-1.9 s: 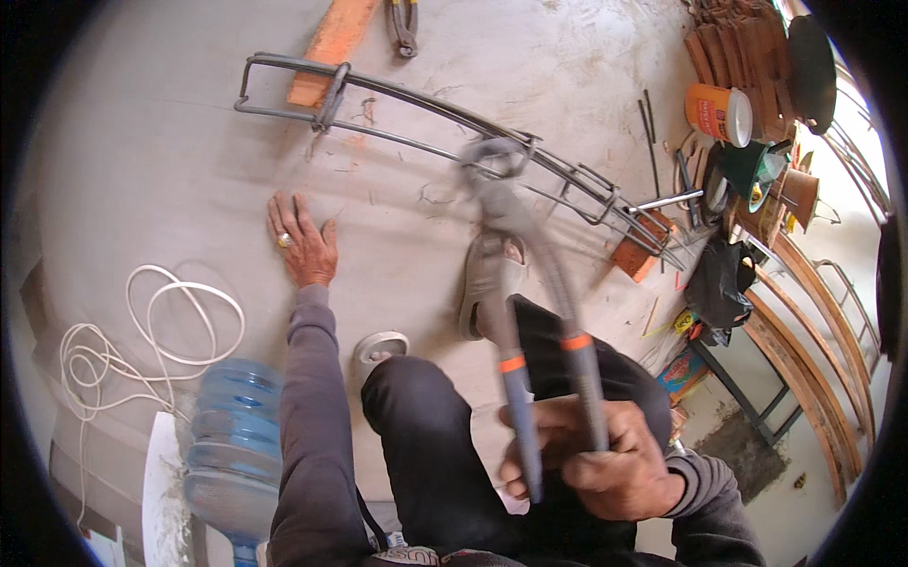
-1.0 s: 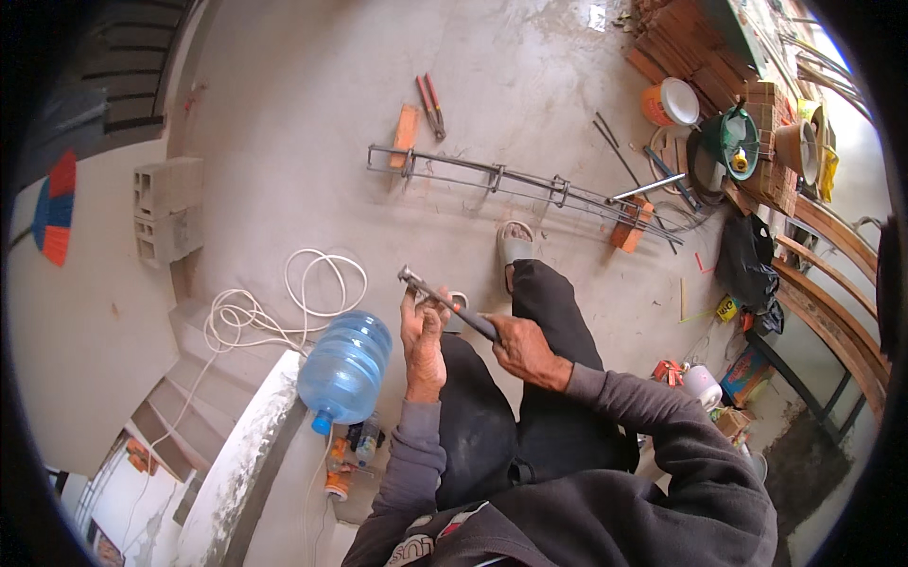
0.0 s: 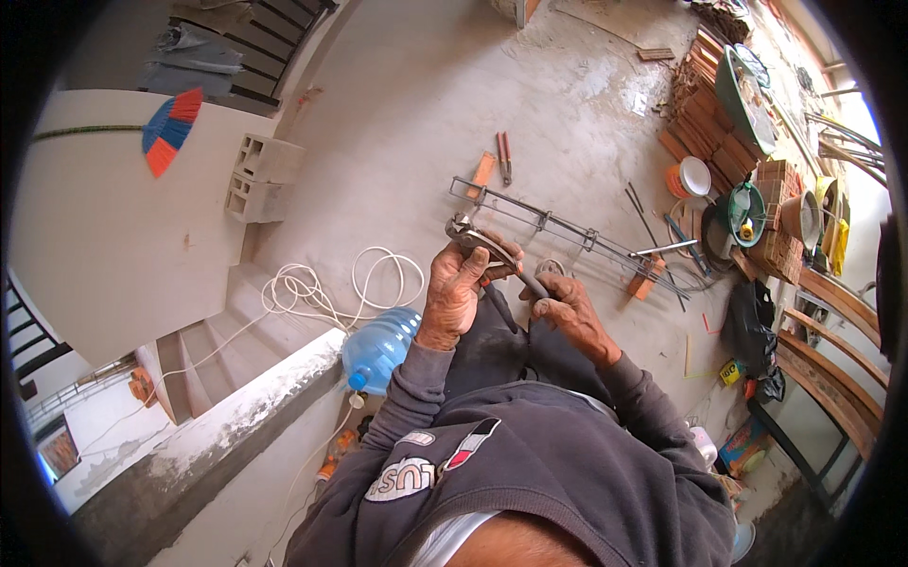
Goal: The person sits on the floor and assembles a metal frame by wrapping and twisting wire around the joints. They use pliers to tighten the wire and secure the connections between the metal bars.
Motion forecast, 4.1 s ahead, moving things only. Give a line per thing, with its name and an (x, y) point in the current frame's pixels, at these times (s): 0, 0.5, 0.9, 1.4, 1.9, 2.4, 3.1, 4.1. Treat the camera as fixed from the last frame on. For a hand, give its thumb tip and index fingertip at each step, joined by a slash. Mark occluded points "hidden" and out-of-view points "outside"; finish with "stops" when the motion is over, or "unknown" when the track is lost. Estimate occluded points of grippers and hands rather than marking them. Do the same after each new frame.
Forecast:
long steel pincers with blue-grey handles: (495, 265) (463, 254) (473, 275) (475, 288) (462, 299) (479, 297) (439, 291) (429, 290)
short piece of tie wire: hidden hidden hidden hidden (479, 241) (481, 252) (482, 267) (473, 278)
left hand: (483, 249)/(498, 237) (440, 244)/(465, 208) (457, 249)/(471, 228) (456, 258)/(475, 258) (447, 258)/(478, 266) (499, 275)/(489, 291) (483, 284)/(470, 254) (460, 282)/(460, 282)
right hand: (541, 312)/(528, 302) (522, 301)/(515, 281) (497, 247)/(494, 235) (508, 245)/(511, 249) (496, 250)/(503, 248) (513, 279)/(514, 278) (509, 280)/(510, 276) (491, 276)/(498, 275)

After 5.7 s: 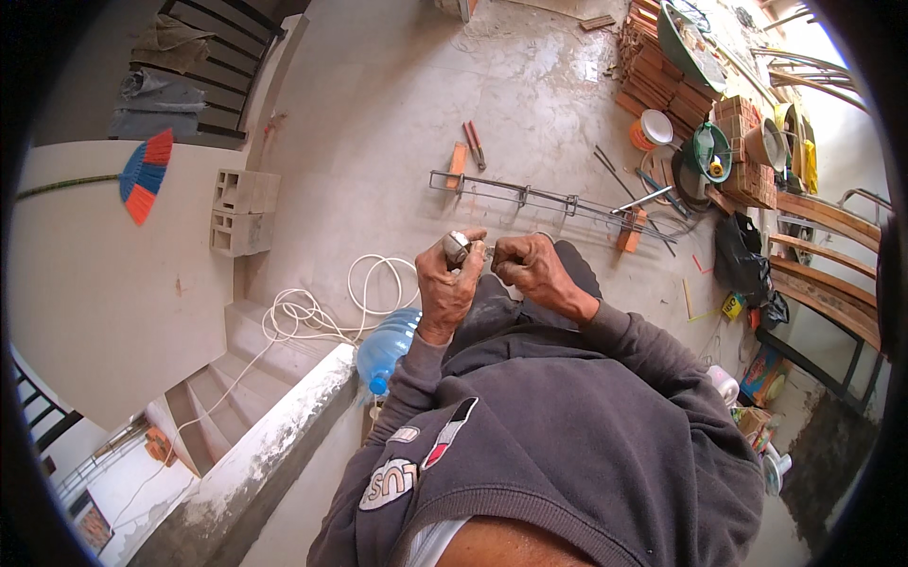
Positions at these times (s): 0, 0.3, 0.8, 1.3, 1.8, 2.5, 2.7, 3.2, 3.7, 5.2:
long steel pincers with blue-grey handles: (455, 262) (462, 257) (462, 261) (453, 268) (452, 271) (456, 269) (452, 264) (457, 257) (461, 258) (438, 288)
short piece of tie wire: (490, 249) (494, 247) (496, 251) (495, 249) (494, 250) (484, 247) (480, 244) (487, 243) (485, 243) (483, 273)
left hand: (479, 245)/(479, 236) (483, 250)/(487, 246) (484, 248)/(478, 253) (484, 255)/(483, 259) (488, 255)/(487, 262) (477, 237)/(476, 248) (468, 230)/(469, 238) (483, 237)/(480, 244) (480, 248)/(470, 251) (468, 274)/(473, 275)
right hand: (501, 271)/(502, 269) (515, 248)/(515, 247) (510, 244)/(516, 253) (502, 241)/(506, 239) (502, 243)/(501, 240) (495, 252)/(491, 245) (495, 268)/(491, 256) (494, 252)/(503, 258) (496, 247)/(498, 243) (501, 276)/(502, 270)

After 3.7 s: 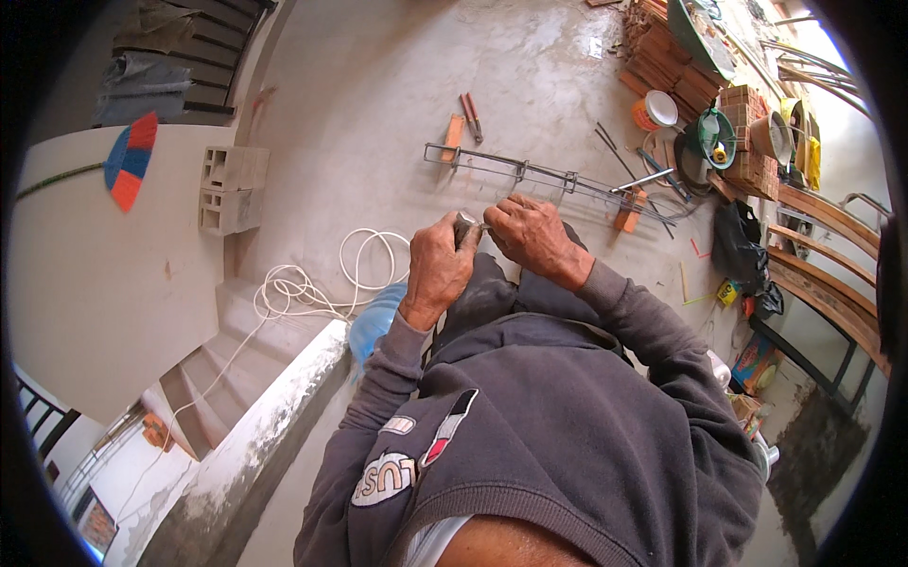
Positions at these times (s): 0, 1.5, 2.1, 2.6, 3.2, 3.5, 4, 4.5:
long steel pincers with blue-grey handles: (458, 241) (434, 275) (441, 259) (441, 255) (418, 287) (435, 258) (423, 286) (416, 296)
short piece of tie wire: (484, 225) (482, 259) (480, 253) (473, 246) (488, 273) (492, 259) (504, 276) (486, 285)
left hand: (479, 231)/(467, 233) (467, 260)/(471, 260) (477, 257)/(474, 260) (469, 258)/(458, 265) (462, 290)/(461, 283) (472, 275)/(475, 269) (463, 298)/(493, 280) (445, 304)/(470, 289)
right hand: (496, 230)/(498, 225) (501, 262)/(502, 256) (497, 255)/(504, 266) (489, 249)/(489, 244) (507, 283)/(512, 273) (521, 260)/(515, 253) (522, 274)/(528, 264) (512, 279)/(510, 281)

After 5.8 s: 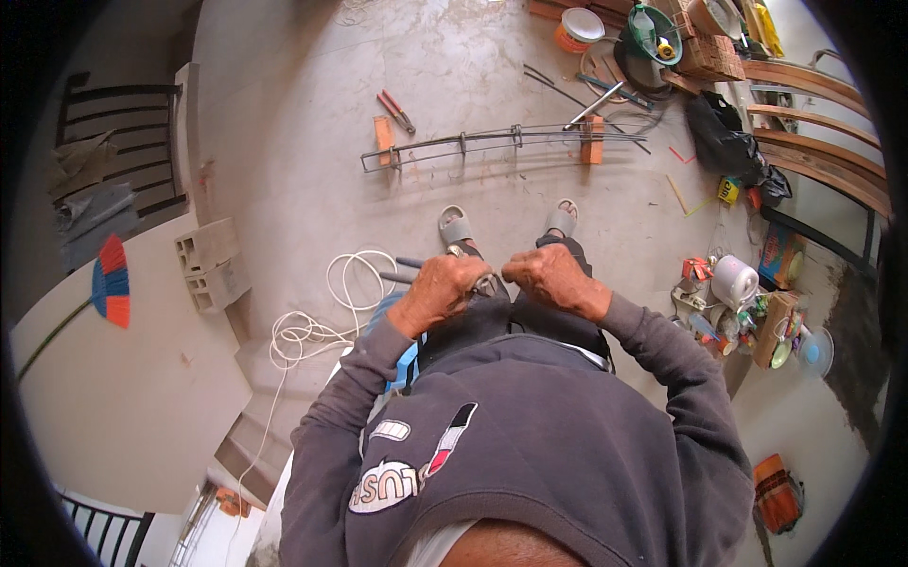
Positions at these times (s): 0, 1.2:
long steel pincers with blue-grey handles: (440, 276) (555, 213)
left hand: (475, 282)/(487, 269) (526, 199)/(519, 201)
right hand: (523, 275)/(518, 274) (572, 222)/(567, 226)

